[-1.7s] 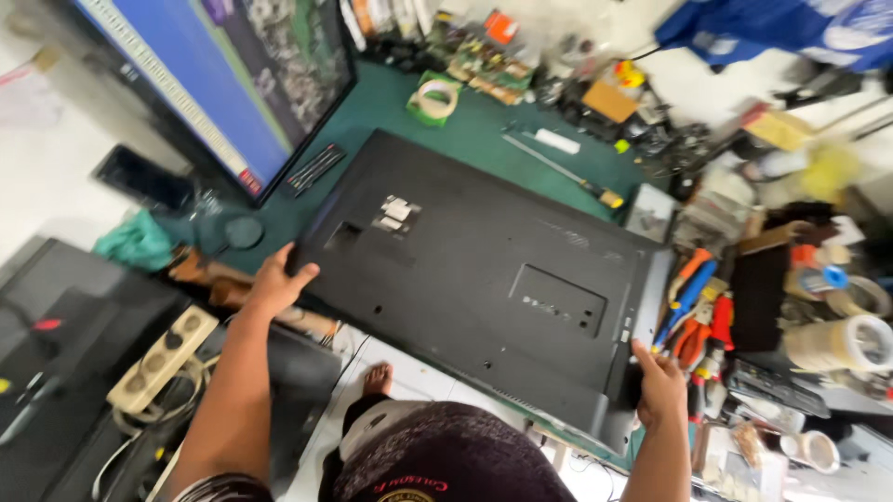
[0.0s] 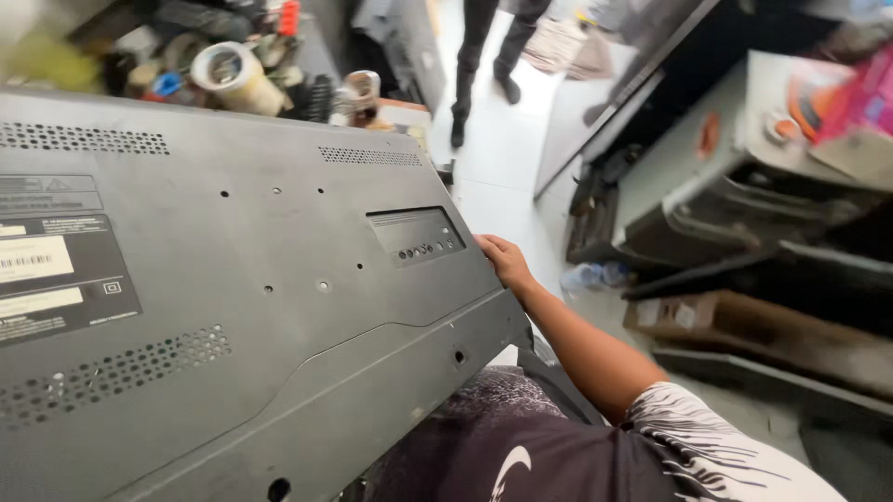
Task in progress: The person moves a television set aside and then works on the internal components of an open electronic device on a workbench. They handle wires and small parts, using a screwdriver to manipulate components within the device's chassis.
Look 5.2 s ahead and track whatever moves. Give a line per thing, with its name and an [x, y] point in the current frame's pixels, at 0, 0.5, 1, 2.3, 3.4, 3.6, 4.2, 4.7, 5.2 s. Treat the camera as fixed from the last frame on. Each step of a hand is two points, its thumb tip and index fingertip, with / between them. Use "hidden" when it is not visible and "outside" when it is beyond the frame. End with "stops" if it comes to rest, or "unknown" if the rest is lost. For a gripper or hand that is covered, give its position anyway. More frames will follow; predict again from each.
black TV back cover: [237, 286] [405, 211] [562, 142] [565, 180] [553, 155] [546, 145] [560, 156] [572, 176] [569, 191]
right hand: [476, 239]/[468, 240] [604, 163]/[607, 165] [593, 121]/[596, 103] [584, 160]/[582, 148] [606, 116]/[623, 103] [598, 106]/[635, 105] [604, 142]/[616, 164] [618, 157]/[623, 180] [613, 176]/[614, 199]

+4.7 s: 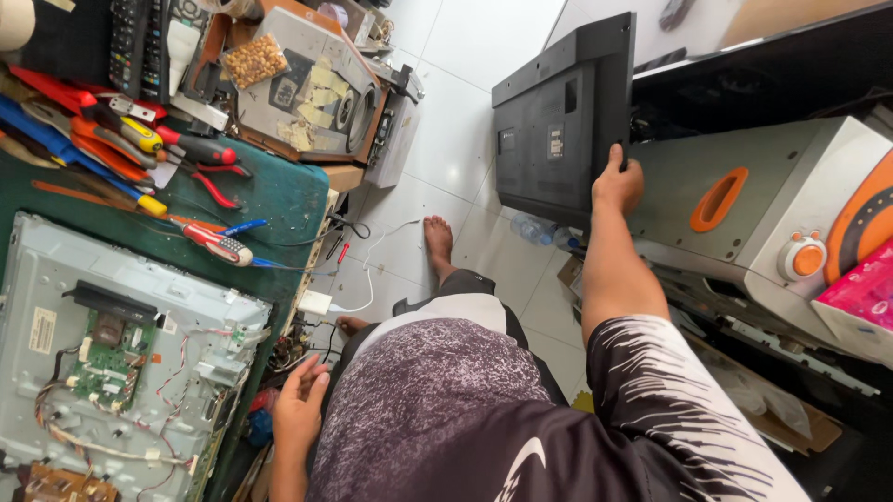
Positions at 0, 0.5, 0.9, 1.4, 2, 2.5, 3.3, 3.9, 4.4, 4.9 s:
black TV back cover: [561, 132] [550, 153] [538, 185] [569, 182] [570, 181] [571, 188] [502, 261] stops
left hand: [323, 377]/[316, 356] [326, 379]/[318, 360] [320, 371]/[314, 352] [310, 361]/[304, 341] [311, 361]/[307, 342] [318, 366]/[313, 346] [316, 423]/[304, 408] outside outside outside
right hand: [621, 144]/[614, 174] [603, 171]/[592, 195] [585, 224]/[569, 250] [604, 219]/[588, 241] [590, 231]/[607, 242] [581, 273]/[609, 291] [395, 226]/[404, 216] [284, 335]/[234, 305] [299, 310]/[256, 279] [294, 319]/[249, 290]

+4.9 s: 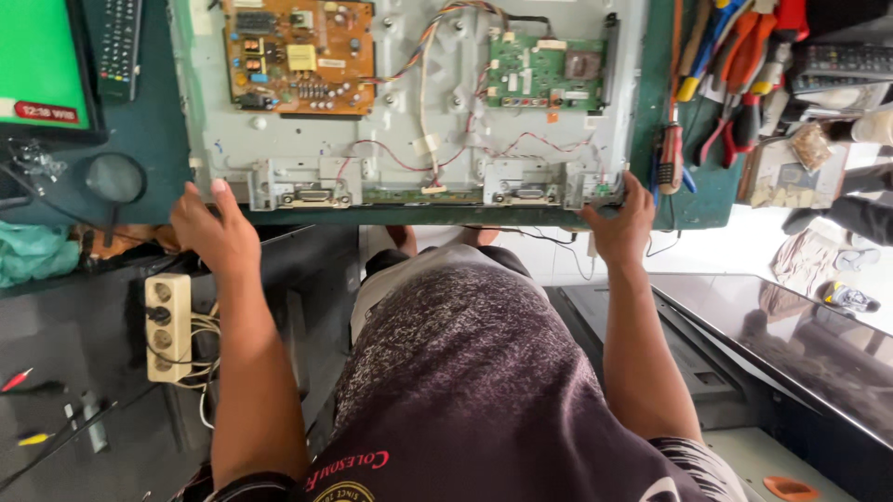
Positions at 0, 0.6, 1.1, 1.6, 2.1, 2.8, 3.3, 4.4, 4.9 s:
small black TV speaker: [523, 194] [523, 194] [523, 194] [523, 194] [523, 194] [523, 194] [523, 194] [516, 193] [525, 161]
multicolored cable with white connector: [423, 112] [423, 112] [423, 112] [423, 112] [423, 112] [421, 102] [391, 93] [382, 95] [382, 95]
left hand: [221, 181]/[194, 180] [340, 208]/[334, 186] [337, 212]/[329, 184] [367, 213]/[357, 188] [422, 222]/[422, 199] [416, 190]/[410, 169] [374, 180]/[364, 155] [489, 211]/[493, 188] [505, 167]/[498, 162]

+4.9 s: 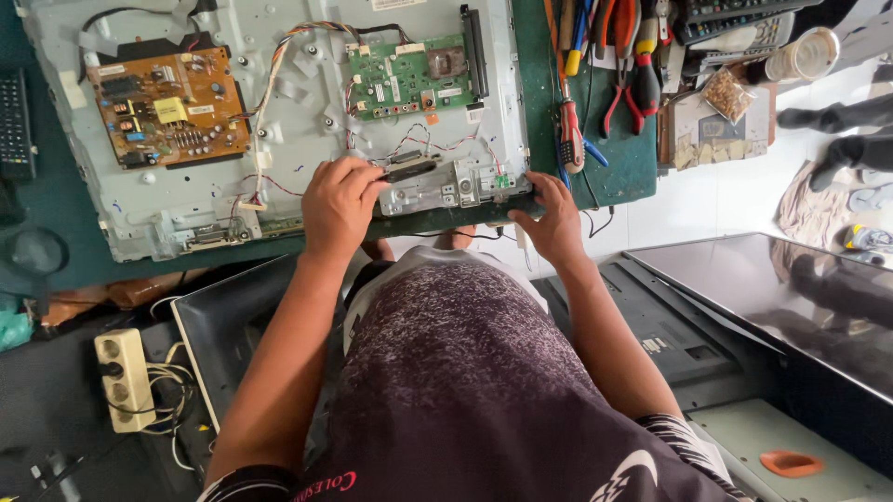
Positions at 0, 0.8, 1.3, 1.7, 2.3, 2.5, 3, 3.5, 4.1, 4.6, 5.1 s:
small black TV speaker: [409, 170] [370, 196] [397, 222] [379, 223] [352, 216] [352, 217] [354, 222] [343, 223] [342, 219] [377, 214] [419, 178]
left hand: [385, 180]/[376, 177] [361, 219]/[344, 218] [363, 233]/[365, 219] [375, 235]/[361, 209] [351, 214]/[352, 203] [356, 217]/[350, 204] [352, 207]/[360, 215] [349, 214]/[347, 211] [342, 214]/[337, 197] [374, 227]/[364, 198] [236, 259]/[212, 224]
right hand: [512, 215]/[531, 177] [510, 203]/[529, 169] [420, 226]/[419, 200] [400, 220]/[402, 197] [370, 222]/[374, 217] [368, 226]/[374, 219] [372, 223]/[374, 216] [375, 226]/[375, 217] [382, 214]/[381, 206] [391, 240]/[389, 204] [434, 209]/[436, 184]

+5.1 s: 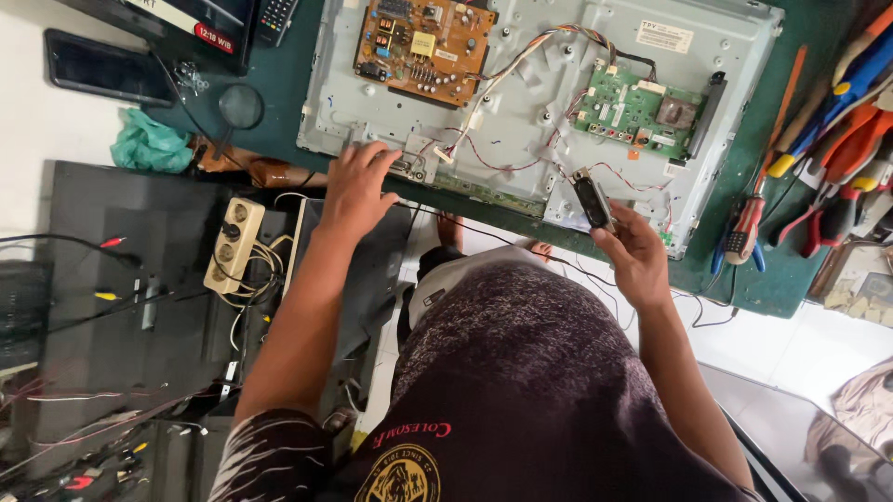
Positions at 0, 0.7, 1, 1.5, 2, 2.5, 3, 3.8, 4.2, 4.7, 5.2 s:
small black TV speaker: [590, 199] [599, 197] [601, 195] [602, 173] stops
small black TV speaker: [399, 166] [407, 133] [399, 127] [388, 129] [397, 171] [381, 149] [376, 146] [399, 178] [407, 186] [402, 184] [376, 132]
multicolored cable with white connector: [479, 98] [479, 98] [479, 98] [479, 98] [479, 98] [504, 86] [505, 85] [511, 80] [513, 82] [512, 79] [510, 76]
thin red and black speaker wire: [491, 166] [491, 166] [491, 166] [491, 166] [466, 134] [445, 147] [443, 146] hidden hidden hidden [448, 142]
left hand: [397, 193]/[398, 154] [402, 125]/[404, 131] [396, 113]/[395, 123] [408, 144]/[389, 125] [409, 179]/[399, 155] [394, 161]/[381, 137] [392, 162]/[380, 135] [411, 188]/[403, 166] [416, 199]/[411, 175] [414, 195]/[405, 170] [382, 138]/[376, 127]
right hand: [597, 234]/[606, 212] [604, 231]/[603, 218] [602, 227]/[604, 219] [619, 181]/[624, 187] [467, 151]/[470, 148] [445, 142]/[450, 140] [452, 139]/[452, 142] [428, 139]/[447, 127] [440, 137]/[450, 130] [448, 131]/[449, 128] [461, 149]/[461, 131]

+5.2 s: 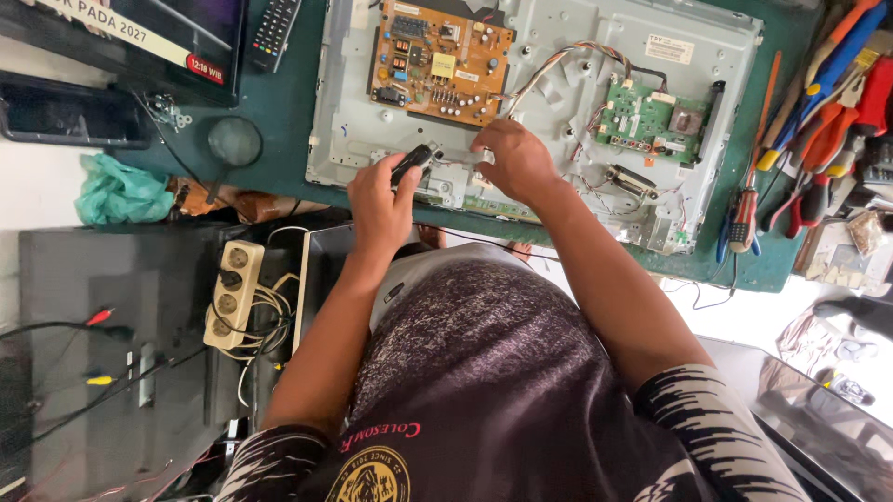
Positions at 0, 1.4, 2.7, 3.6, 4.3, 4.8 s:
small black TV speaker: [410, 165] [421, 178] [417, 189] [413, 194] [405, 154] [432, 195]
multicolored cable with white connector: [523, 92] [522, 93] [523, 93] [522, 97] [511, 116] [525, 117]
thin red and black speaker wire: [460, 160] [462, 166] hidden [450, 177] [470, 167] [512, 191]
left hand: [417, 170]/[403, 157] [429, 192]/[415, 169] [424, 202]/[412, 179] [422, 203]/[409, 180] [400, 169]/[398, 149] [424, 201]/[424, 185]
right hand: [479, 168]/[477, 150] [463, 161]/[468, 156] [453, 159]/[456, 160] [458, 154]/[462, 152] [509, 179]/[513, 175] [643, 208]/[660, 198]

